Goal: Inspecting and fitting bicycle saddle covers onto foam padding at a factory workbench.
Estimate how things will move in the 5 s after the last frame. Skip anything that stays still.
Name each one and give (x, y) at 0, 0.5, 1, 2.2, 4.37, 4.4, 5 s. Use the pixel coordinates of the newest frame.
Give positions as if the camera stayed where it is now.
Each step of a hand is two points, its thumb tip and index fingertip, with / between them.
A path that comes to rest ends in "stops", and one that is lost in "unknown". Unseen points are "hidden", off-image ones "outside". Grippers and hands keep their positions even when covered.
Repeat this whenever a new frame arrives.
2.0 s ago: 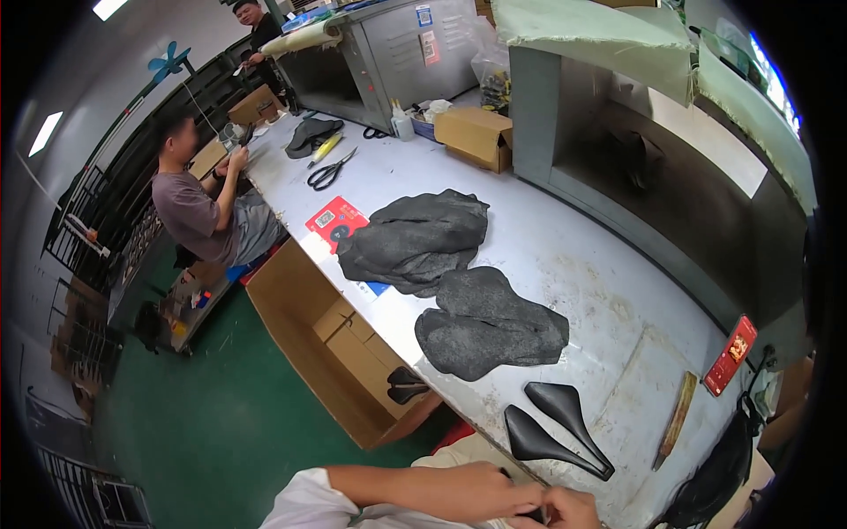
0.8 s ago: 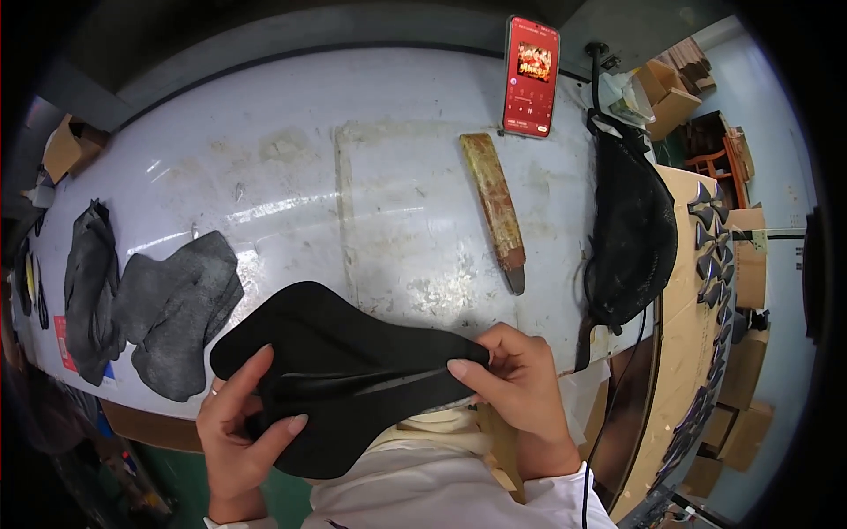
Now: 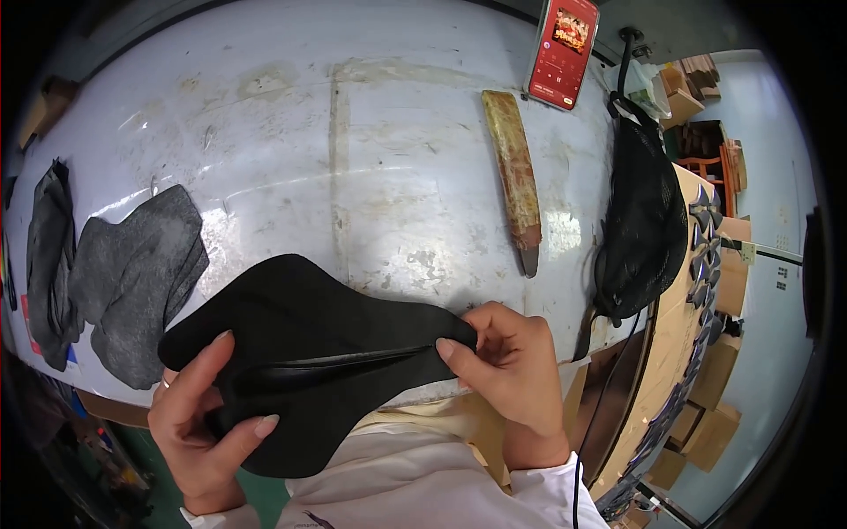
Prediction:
black leather saddle cover: (307, 360) (297, 330) (338, 359) (410, 505) (528, 524) (526, 522) (511, 526)
black split foam saddle padding: hidden hidden (333, 415) (454, 442) (585, 436) (582, 434) (577, 453)
left hand: (269, 434)/(214, 341) (254, 398)/(176, 334) (233, 428)/(227, 363) (238, 450)/(214, 417) (375, 462)/(384, 444) (372, 462)/(381, 444) (373, 487)/(380, 468)
right hand: (447, 347)/(458, 346) (444, 337)/(454, 326) (504, 356)/(458, 347) (501, 501)/(545, 453) (431, 458)/(458, 458) (438, 454)/(457, 458) (417, 469)/(432, 464)

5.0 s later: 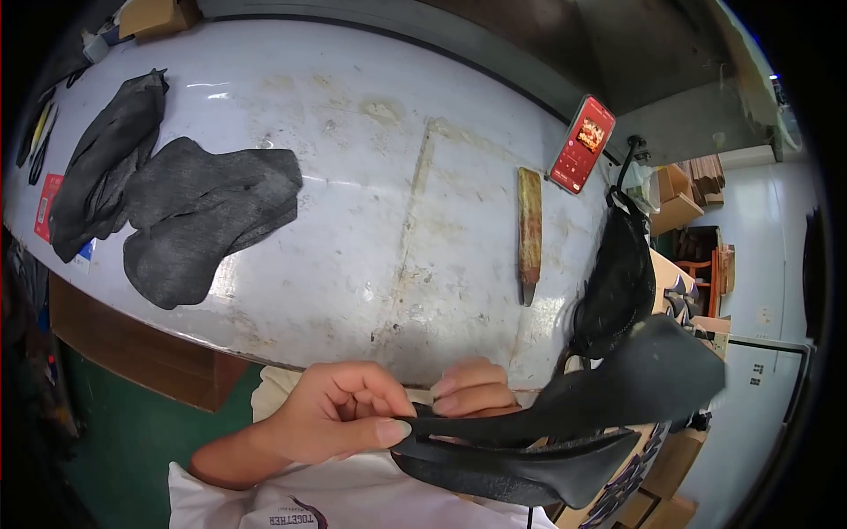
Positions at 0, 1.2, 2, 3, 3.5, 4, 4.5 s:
black leather saddle cover: (510, 481) (508, 466) (523, 449) (532, 414) (492, 389) (495, 380) (482, 395)
black split foam saddle padding: (562, 426) (538, 407) (526, 393) (516, 377) (453, 389) (463, 389) (451, 392)
left hand: (395, 431)/(405, 414) (406, 434)/(426, 409) (393, 437)/(427, 391) (404, 457)/(439, 400) (425, 366)/(406, 282) (433, 369)/(419, 297) (419, 381)/(407, 292)
right hand: (430, 427)/(450, 415) (430, 433)/(455, 425) (482, 416)/(462, 391) (500, 394)/(454, 395) (417, 437)/(433, 377) (411, 437)/(422, 390) (441, 408)/(429, 383)

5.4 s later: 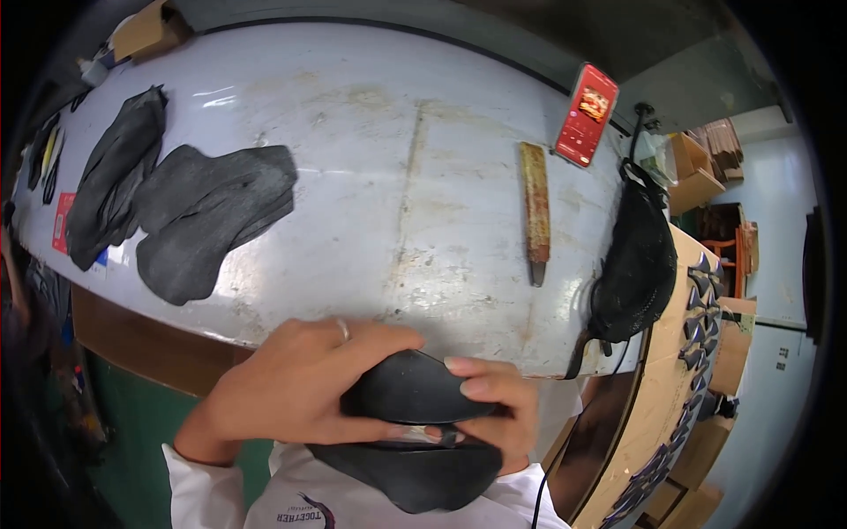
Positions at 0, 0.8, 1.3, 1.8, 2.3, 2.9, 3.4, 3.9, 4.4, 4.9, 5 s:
black leather saddle cover: (430, 493) (402, 491) (474, 457) (449, 357) (456, 351) (459, 418) (478, 387) (477, 409) (475, 416) (485, 415) (484, 412)
black split foam saddle padding: (410, 417) (417, 448) (456, 397) (438, 321) (396, 326) (422, 420) (425, 415) (416, 454) (404, 458) (421, 460) (422, 456)
left hand: (385, 435)/(403, 346) (419, 445)/(428, 401) (412, 419)/(433, 339) (399, 383)/(346, 254) (215, 380)/(243, 333) (343, 431)/(370, 338) (401, 445)/(428, 356) (410, 454)/(455, 399) (399, 456)/(451, 411) (410, 451)/(457, 416) (411, 455)/(457, 417)
right hand: (441, 426)/(462, 413) (421, 476)/(449, 434) (406, 434)/(492, 320) (487, 389)/(462, 380) (526, 351)/(483, 335) (450, 373)/(431, 361) (492, 388)/(465, 392) (482, 405)/(442, 414) (443, 417)/(436, 405) (441, 413)/(455, 415) (440, 409)/(452, 410)

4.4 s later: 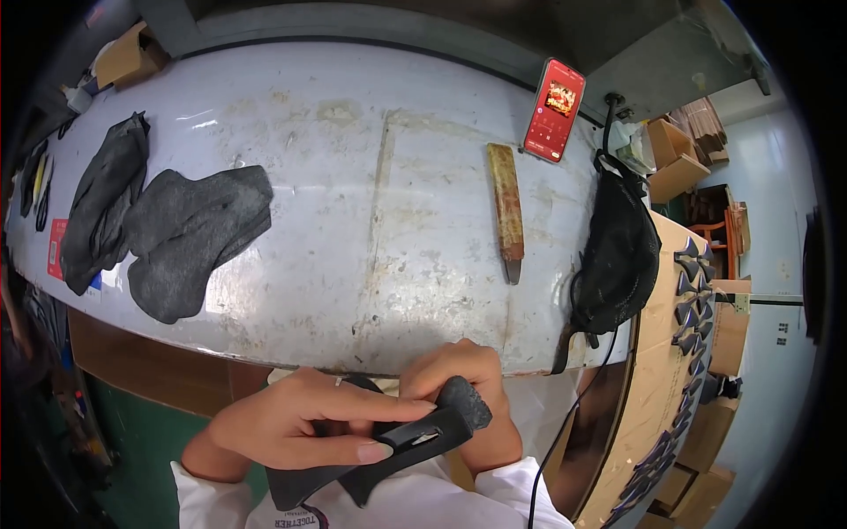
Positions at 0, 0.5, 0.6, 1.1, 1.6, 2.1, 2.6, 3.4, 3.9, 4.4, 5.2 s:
black leather saddle cover: (450, 413) (460, 412) (458, 409) (426, 440) (394, 452) (407, 456) (449, 362) (456, 374) (416, 379) (418, 385) (404, 403)
black split foam saddle padding: (384, 456) (400, 457) (401, 454) (426, 427) (421, 425) (434, 419) (438, 420) (443, 427) (430, 373) (435, 378) (430, 353)
left hand: (378, 454)/(423, 408) (389, 449)/(429, 413) (390, 453)/(429, 414) (380, 439)/(414, 384) (384, 431)/(412, 382) (390, 436)/(418, 386) (388, 430)/(410, 376) (384, 449)/(409, 388) (381, 403)/(378, 327) (382, 404)/(384, 332) (381, 396)/(376, 320)
right hand: (419, 416)/(413, 404) (416, 411)/(433, 413) (416, 408)/(430, 409) (434, 416)/(432, 396) (404, 424)/(405, 396) (429, 422)/(432, 388) (429, 439)/(394, 402) (421, 453)/(398, 401) (404, 437)/(375, 344) (397, 445)/(369, 358) (401, 399)/(382, 324)

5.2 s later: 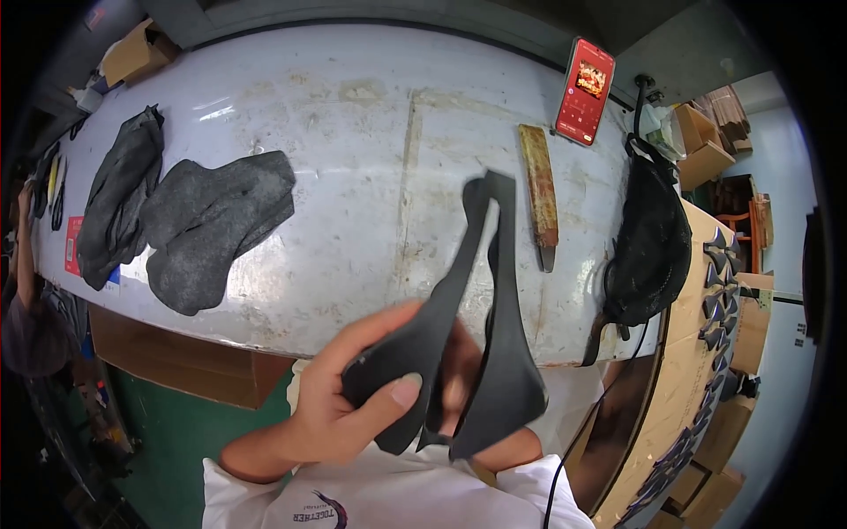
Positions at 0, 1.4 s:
black leather saddle cover: (435, 397) (377, 259)
black split foam saddle padding: (463, 344) (363, 246)
left hand: (412, 389)/(407, 309) (346, 307)/(267, 234)
right hand: (432, 392)/(413, 313) (453, 428)/(433, 460)

